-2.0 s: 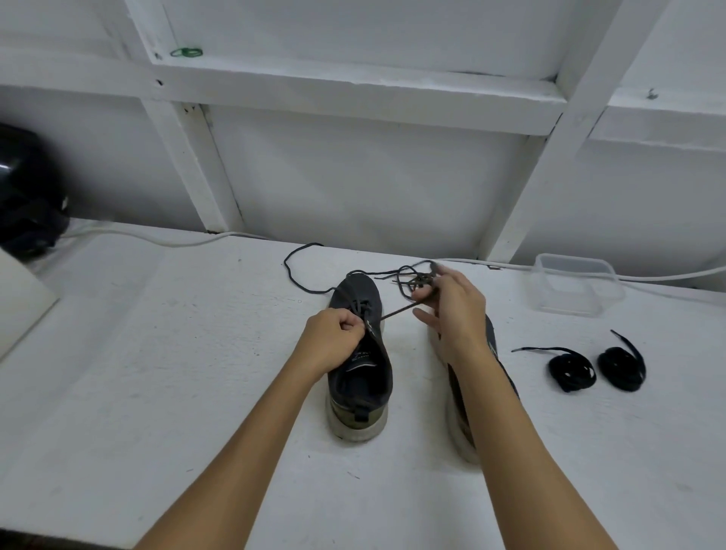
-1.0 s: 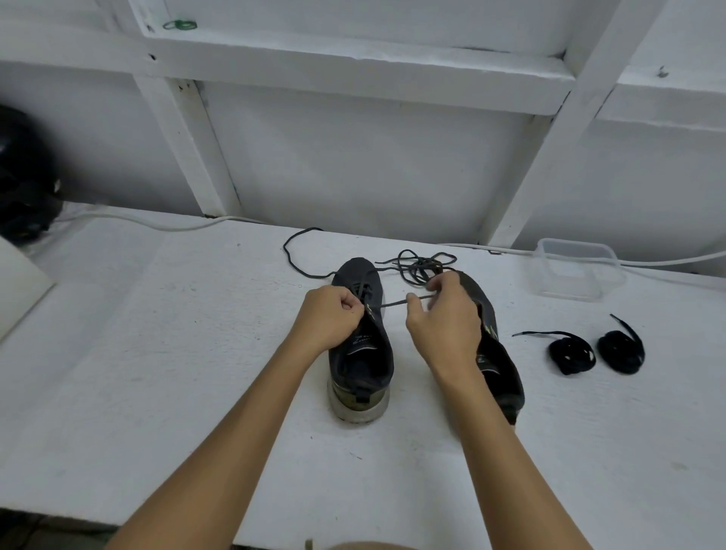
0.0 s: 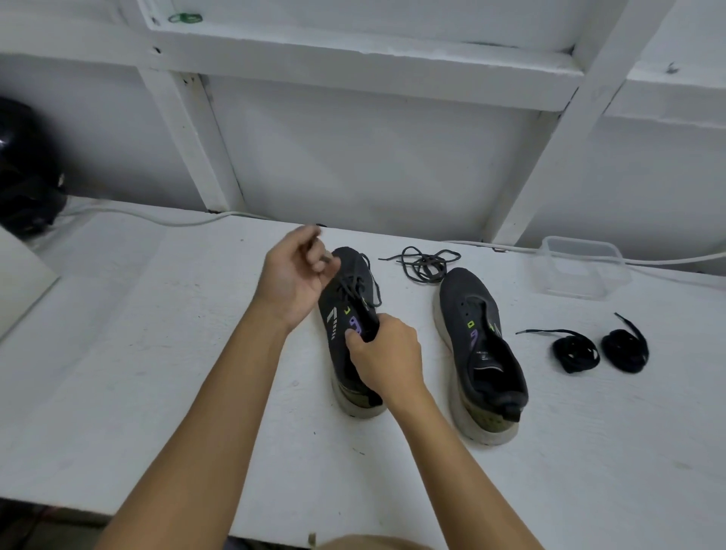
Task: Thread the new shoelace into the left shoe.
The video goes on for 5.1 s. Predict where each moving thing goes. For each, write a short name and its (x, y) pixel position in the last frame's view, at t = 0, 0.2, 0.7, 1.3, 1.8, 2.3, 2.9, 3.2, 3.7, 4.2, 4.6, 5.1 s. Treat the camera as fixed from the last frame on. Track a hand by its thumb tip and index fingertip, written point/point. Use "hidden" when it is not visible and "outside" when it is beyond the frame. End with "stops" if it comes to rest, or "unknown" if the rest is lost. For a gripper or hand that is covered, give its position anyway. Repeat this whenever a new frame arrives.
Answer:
dark gray shoelace: (346, 285) (352, 290) (342, 277) (353, 290) (356, 292) (324, 263) (325, 252) (377, 271) (392, 262) (352, 270) (361, 270) (388, 266)
left hand: (319, 230)/(321, 237) (350, 296)/(333, 296) (314, 238)/(318, 258) (342, 313)/(333, 301) (355, 302)/(353, 293) (299, 248)/(305, 252) (300, 230)/(304, 235) (311, 266)/(298, 259) (364, 277)/(352, 285) (349, 235)/(355, 247) (346, 244)/(352, 269) (305, 233)/(310, 261)
right hand: (352, 326)/(365, 333) (355, 324)/(367, 331) (358, 325)/(366, 334) (359, 323)/(368, 334) (358, 323)/(368, 334) (361, 323)/(371, 335) (339, 283)/(339, 286) (387, 224)/(374, 237) (410, 208)/(397, 215) (371, 262)/(368, 274) (358, 251)/(364, 274) (485, 177)/(470, 181)

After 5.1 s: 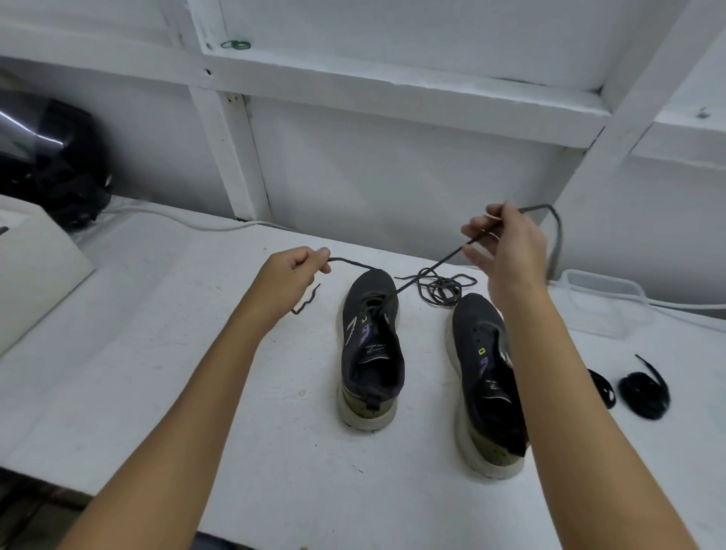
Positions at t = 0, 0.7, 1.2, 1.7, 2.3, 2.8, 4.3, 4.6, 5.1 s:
dark gray shoelace: (403, 286) (369, 288) (367, 279) (376, 292) (373, 304) (369, 307) (345, 300) (356, 306) (391, 295)
left hand: (326, 247)/(328, 275) (355, 264)/(357, 288) (346, 277)/(348, 296) (332, 313)/(348, 311) (347, 310)/(347, 300) (358, 323)/(358, 312) (327, 306)/(335, 310) (372, 313)/(345, 310) (378, 344)/(371, 338)
right hand: (505, 207)/(490, 210) (372, 280)/(364, 276) (382, 286)/(378, 242) (416, 270)/(410, 277) (375, 314)/(402, 264) (381, 330)/(374, 327) (374, 315)/(367, 322) (388, 310)/(380, 317) (424, 263)/(416, 267)

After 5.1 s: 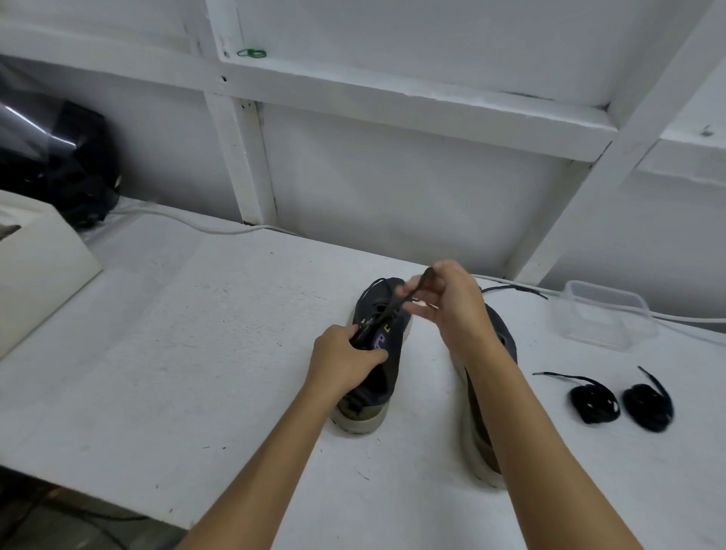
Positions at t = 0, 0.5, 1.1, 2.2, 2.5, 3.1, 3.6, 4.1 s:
dark gray shoelace: (399, 302) (386, 311) (387, 312) (384, 307) (380, 277) (367, 313) (404, 286) (399, 264)
left hand: (385, 350)/(377, 344) (383, 347)/(377, 345) (385, 344)/(373, 349) (383, 338)/(375, 333) (365, 279)/(361, 287) (308, 321)/(298, 304) (399, 309)/(400, 297) (382, 288)/(376, 241)
right hand: (433, 271)/(425, 275) (390, 313)/(400, 329) (390, 328)/(393, 339) (387, 300)/(388, 313) (394, 288)/(380, 285) (405, 310)/(396, 281) (413, 288)/(414, 283) (426, 280)/(430, 291)

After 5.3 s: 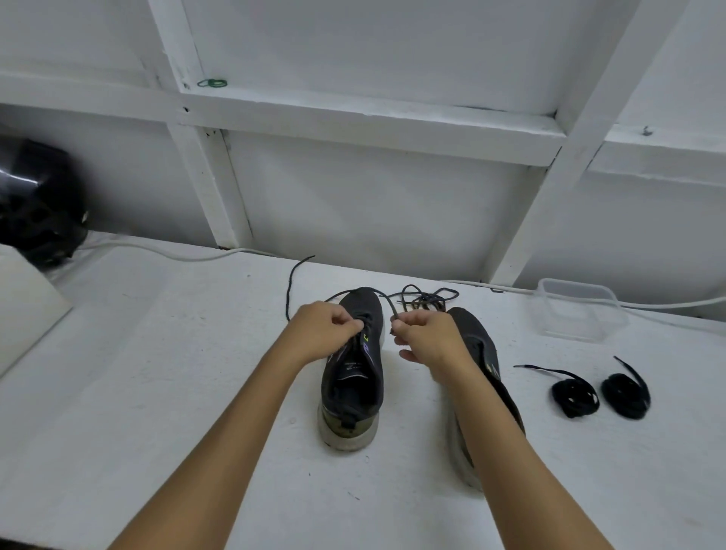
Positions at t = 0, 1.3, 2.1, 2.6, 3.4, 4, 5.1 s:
dark gray shoelace: (369, 297) (356, 319) (351, 318) (348, 321) (349, 322) (357, 322) (335, 323)
left hand: (360, 321)/(355, 331) (356, 343)/(356, 355) (369, 340)/(375, 341) (332, 316)/(339, 324) (349, 346)/(342, 350) (354, 327)/(334, 331) (341, 302)/(344, 317)
right hand: (395, 322)/(390, 322) (376, 342)/(369, 338) (385, 354)/(368, 336) (379, 342)/(366, 340) (353, 362)/(360, 351) (359, 364)/(362, 358) (362, 364)/(364, 362)

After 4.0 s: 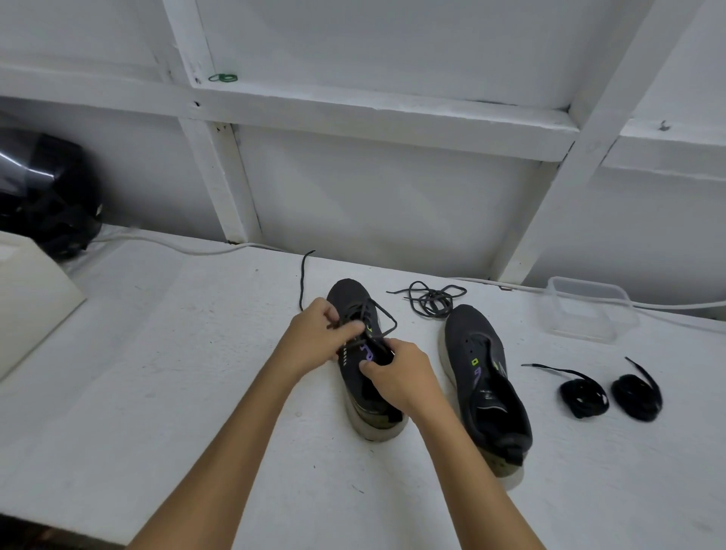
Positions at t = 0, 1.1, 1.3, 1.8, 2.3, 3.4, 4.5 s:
dark gray shoelace: (363, 316) (342, 317) (345, 316) (356, 318) (399, 308) (378, 303) (350, 312)
left hand: (361, 321)/(340, 325) (347, 296)/(350, 311) (348, 293)/(352, 309) (351, 286)/(359, 290) (369, 298)/(353, 325) (347, 277)/(341, 308) (323, 303)/(321, 331)
right hand: (365, 359)/(368, 353) (368, 358)/(370, 357) (367, 358)/(372, 358) (375, 308)/(371, 317) (420, 269)/(403, 267) (384, 268)/(378, 280) (368, 310)/(363, 294)

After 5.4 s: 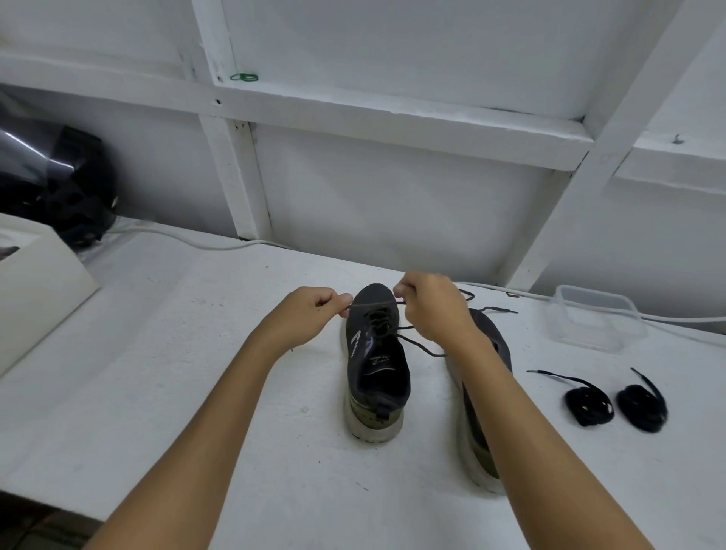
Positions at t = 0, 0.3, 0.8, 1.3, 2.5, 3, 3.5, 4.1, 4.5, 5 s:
dark gray shoelace: (377, 308) (373, 311) (373, 307) (376, 308) (356, 318) (357, 323) (355, 325) (387, 333) (392, 334) (394, 325)
left hand: (349, 292)/(346, 319) (357, 289)/(353, 315) (357, 296)/(357, 317) (353, 304)/(359, 317) (360, 339)/(356, 335) (362, 341)/(366, 341) (358, 344)/(365, 339) (353, 340)/(358, 335) (405, 372)/(386, 359) (398, 372)/(384, 359)
right hand: (402, 288)/(397, 297) (377, 300)/(376, 308) (375, 296)/(366, 287) (380, 294)/(374, 299) (371, 344)/(369, 342) (374, 349)/(369, 344) (377, 336)/(373, 340) (419, 311)/(415, 320) (389, 353)/(402, 361) (398, 301)/(415, 318)

